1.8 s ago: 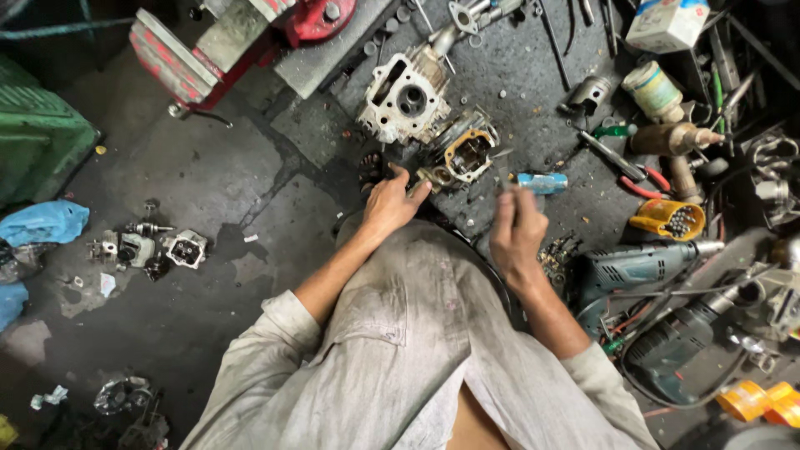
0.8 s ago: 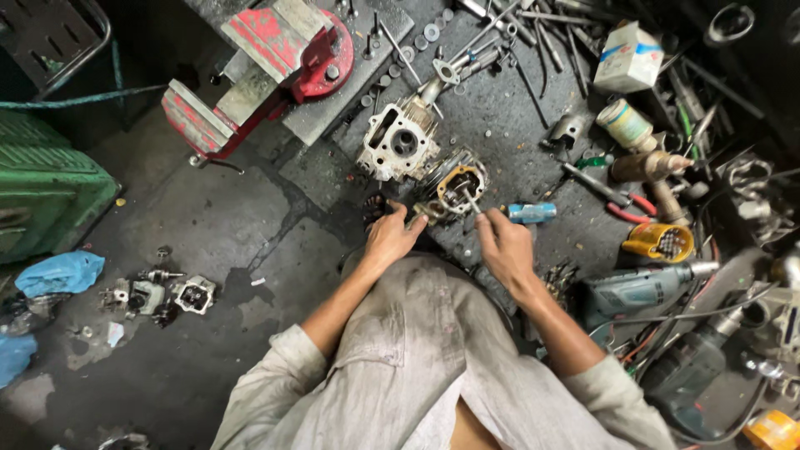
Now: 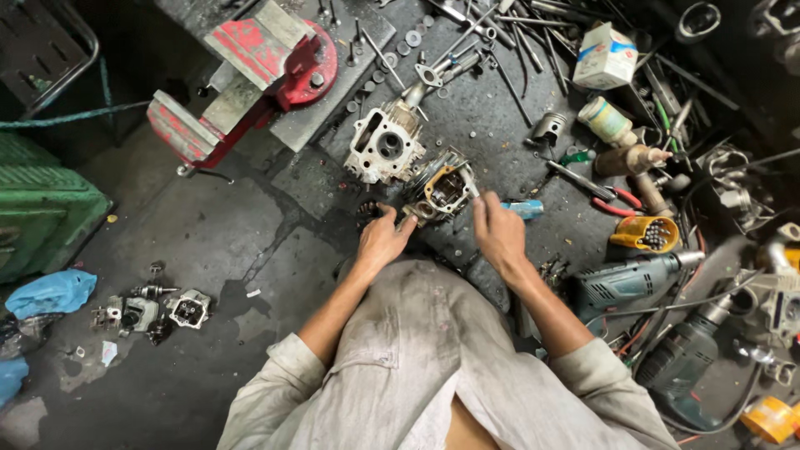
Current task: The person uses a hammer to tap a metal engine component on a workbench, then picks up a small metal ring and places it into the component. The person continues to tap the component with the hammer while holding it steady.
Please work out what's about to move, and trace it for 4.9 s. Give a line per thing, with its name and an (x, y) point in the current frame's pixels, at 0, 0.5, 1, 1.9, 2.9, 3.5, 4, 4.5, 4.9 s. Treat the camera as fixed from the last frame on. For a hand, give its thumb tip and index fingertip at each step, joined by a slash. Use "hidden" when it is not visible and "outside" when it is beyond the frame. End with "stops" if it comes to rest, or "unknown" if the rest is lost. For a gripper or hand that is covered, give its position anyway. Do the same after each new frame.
small flat-headed metal hammer: (471, 186) (517, 179) (579, 208) (500, 194) (520, 187) (484, 192) (475, 190) (528, 183) (523, 182)
right hand: (486, 197)/(488, 196) (514, 194)/(516, 196) (533, 199)/(536, 199) (494, 197)/(497, 207) (513, 191)/(504, 197) (478, 201)/(478, 209) (483, 195)/(488, 207) (516, 194)/(512, 201) (512, 195)/(507, 204)

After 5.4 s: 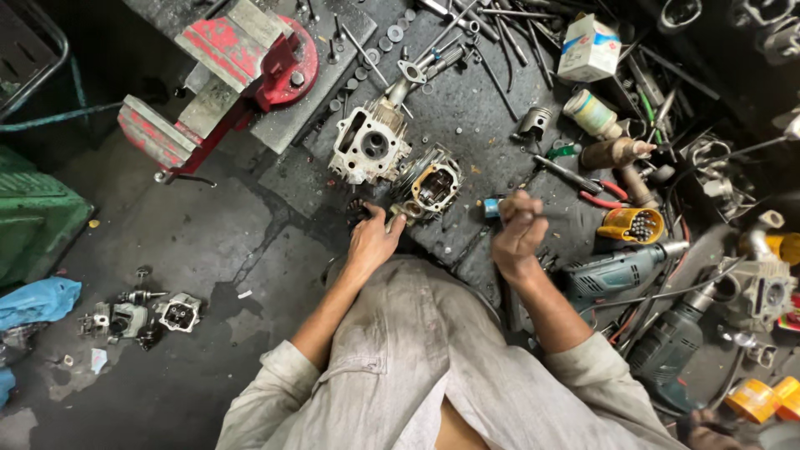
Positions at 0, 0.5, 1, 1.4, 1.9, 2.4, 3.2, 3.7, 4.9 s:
small flat-headed metal hammer: (540, 210) (483, 190) (458, 188) (457, 188) (473, 188) (505, 191) (547, 199) (538, 193) (517, 196)
right hand: (500, 201)/(491, 207) (482, 202)/(486, 211) (470, 199)/(476, 212) (468, 197)/(474, 204) (475, 203)/(477, 211) (493, 201)/(490, 209) (551, 210)/(520, 198) (513, 201)/(507, 189) (503, 194)/(494, 195)

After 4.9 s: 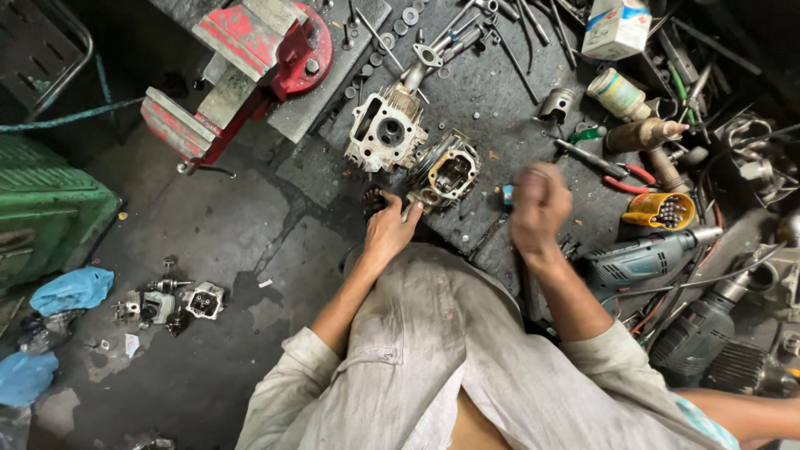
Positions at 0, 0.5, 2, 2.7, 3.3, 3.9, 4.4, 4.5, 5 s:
small flat-headed metal hammer: (538, 181) (593, 185) (458, 195) (539, 226) (450, 200) (545, 196) (555, 243) (458, 211) (456, 196)
right hand: (522, 180)/(513, 181) (568, 192)/(538, 192) (465, 212)/(472, 215) (509, 220)/(500, 219) (464, 211)/(474, 216) (528, 209)/(511, 203) (513, 218)/(498, 213) (470, 214)/(471, 216) (462, 213)/(468, 223)

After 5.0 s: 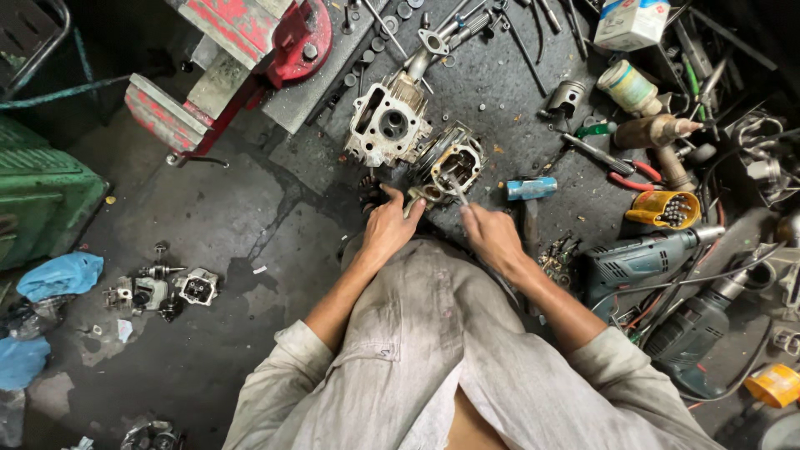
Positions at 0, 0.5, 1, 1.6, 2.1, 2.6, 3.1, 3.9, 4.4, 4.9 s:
small flat-headed metal hammer: (459, 191) (474, 195) (494, 194) (528, 223) (486, 191) (466, 186) (465, 189) (532, 199) (505, 177) (482, 192)
right hand: (466, 209)/(471, 219) (479, 205)/(479, 212) (502, 211)/(502, 215) (502, 216)/(498, 212) (487, 196)/(491, 206) (478, 197)/(486, 205) (475, 201)/(482, 209) (514, 204)/(507, 196) (491, 189)/(496, 190) (490, 195)/(493, 198)

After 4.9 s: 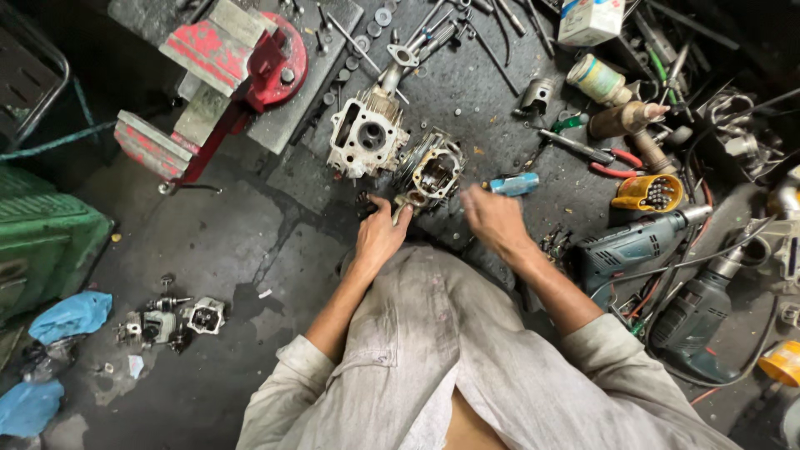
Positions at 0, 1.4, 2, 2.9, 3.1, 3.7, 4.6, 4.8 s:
small flat-headed metal hammer: (465, 193) (528, 205) (480, 195) (483, 198) (564, 216) (541, 225) (536, 200) (533, 196)
right hand: (472, 194)/(477, 197) (504, 217)/(504, 224) (487, 213)/(494, 219) (486, 218)/(491, 222) (530, 221)/(520, 217) (507, 216)/(508, 230) (518, 212)/(519, 200) (530, 202)/(520, 199)

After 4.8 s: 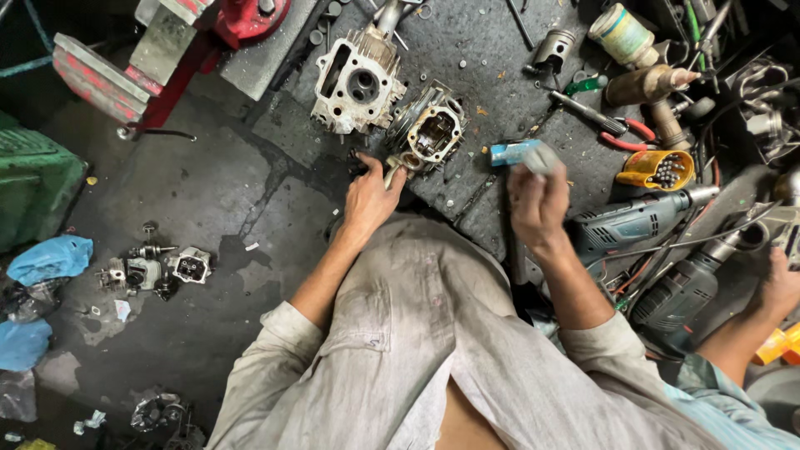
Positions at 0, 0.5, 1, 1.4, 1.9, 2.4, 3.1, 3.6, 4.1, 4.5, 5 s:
small flat-headed metal hammer: (536, 167) (503, 167) (452, 183) hidden hidden hidden hidden hidden hidden hidden hidden
left hand: (403, 169)/(360, 151) (402, 170)/(361, 153) (401, 172)/(361, 153) (402, 174)/(359, 153) (405, 184)/(389, 167) (444, 182)/(441, 168) (449, 202)/(438, 198) (410, 244)/(398, 223) (386, 289)/(387, 280) (243, 264)/(242, 237) (200, 246)/(203, 214)
right hand: (533, 173)/(522, 169) (502, 176)/(497, 175) (460, 188)/(464, 183) (485, 108)/(521, 76) (411, 148)/(401, 138) (451, 158)/(446, 148) (445, 165)/(437, 158) (408, 203)/(396, 201) (344, 261)/(352, 217) (262, 243)/(278, 209) (260, 258)/(290, 232)

